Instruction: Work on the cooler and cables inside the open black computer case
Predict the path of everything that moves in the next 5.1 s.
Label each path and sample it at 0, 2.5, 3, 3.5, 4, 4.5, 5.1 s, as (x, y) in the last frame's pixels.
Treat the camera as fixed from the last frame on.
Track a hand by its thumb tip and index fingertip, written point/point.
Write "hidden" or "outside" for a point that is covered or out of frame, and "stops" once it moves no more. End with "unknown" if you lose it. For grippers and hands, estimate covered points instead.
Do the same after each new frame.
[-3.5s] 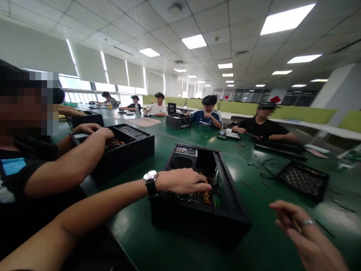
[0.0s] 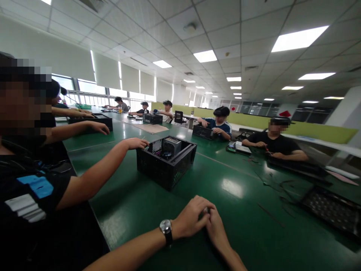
open black computer case with teal fan: (206, 132) (206, 132) (206, 132) (206, 132) (206, 132) (211, 197) (176, 170)
CPU cooler with teal fan: hidden (196, 195) (194, 173) (198, 182) (199, 191) (176, 162) (176, 162)
left hand: (210, 217)/(217, 211) (203, 201)/(209, 194) (187, 185)/(209, 163) (191, 192)/(209, 176) (195, 203)/(211, 185) outside/(233, 247) (207, 239)/(217, 231)
right hand: (204, 209)/(201, 204) (218, 195)/(215, 191) (189, 184)/(192, 179) (206, 186)/(205, 182) (236, 180)/(235, 172) (267, 219)/(258, 212) (209, 176)/(206, 175)

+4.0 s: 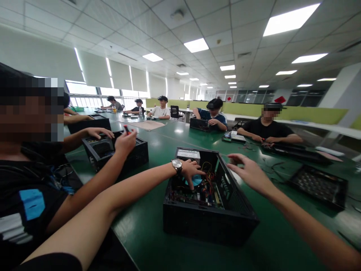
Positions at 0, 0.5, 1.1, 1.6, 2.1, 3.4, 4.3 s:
open black computer case with teal fan: (204, 196) (201, 184) (172, 163) (119, 154) stops
CPU cooler with teal fan: (195, 180) (171, 155) stops
black CPU cooler with sticker: hidden hidden hidden hidden hidden (193, 193) (194, 184)
left hand: (192, 191)/(206, 174) (208, 253)/(221, 221) (202, 219)/(211, 211) (209, 209)/(217, 204) (204, 202)/(210, 195) (194, 198)/(204, 191) (185, 192)/(198, 179)
right hand: (227, 167)/(226, 160) (255, 198)/(249, 193) (204, 166)/(202, 166) (234, 203)/(229, 197) (237, 203)/(232, 197) (218, 195)/(209, 186) (206, 188)/(206, 186)

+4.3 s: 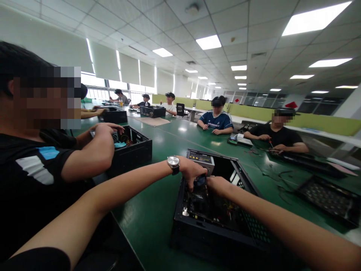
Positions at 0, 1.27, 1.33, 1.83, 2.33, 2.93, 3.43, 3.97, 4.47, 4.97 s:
open black computer case: (217, 207) (205, 178) (197, 174) (171, 156) (121, 146) stops
black CPU cooler with sticker: (200, 183) (186, 161) (186, 161) (186, 161) hidden hidden hidden hidden hidden hidden
left hand: (189, 190)/(204, 178) (192, 232)/(206, 225) (183, 213)/(194, 208) (197, 235)/(201, 231) (214, 205)/(214, 204) (214, 228)/(213, 221) (213, 228)/(213, 220) (212, 228)/(212, 220) (212, 228)/(212, 220) (213, 225)/(211, 219)
right hand: (210, 188)/(210, 185) (248, 187)/(241, 180) (237, 178)/(230, 173) (196, 165)/(191, 164) (228, 201)/(222, 198) (222, 201)/(217, 199) (221, 202)/(216, 199) (219, 201)/(214, 200) (218, 202)/(214, 200) (229, 199)/(223, 197)

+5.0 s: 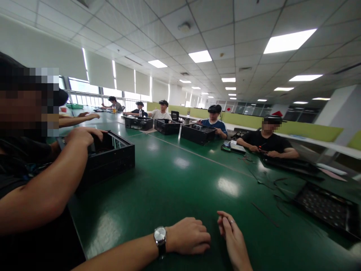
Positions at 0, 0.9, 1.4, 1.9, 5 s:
open black computer case with red card: (198, 133) (198, 133) (192, 158) (197, 256) (117, 163)
left hand: (208, 250)/(205, 242) (192, 170)/(194, 161) (197, 158)/(191, 157) (197, 240)/(208, 213) (222, 182)/(221, 169)
right hand: (224, 216)/(218, 212) (236, 236)/(224, 232) unknown

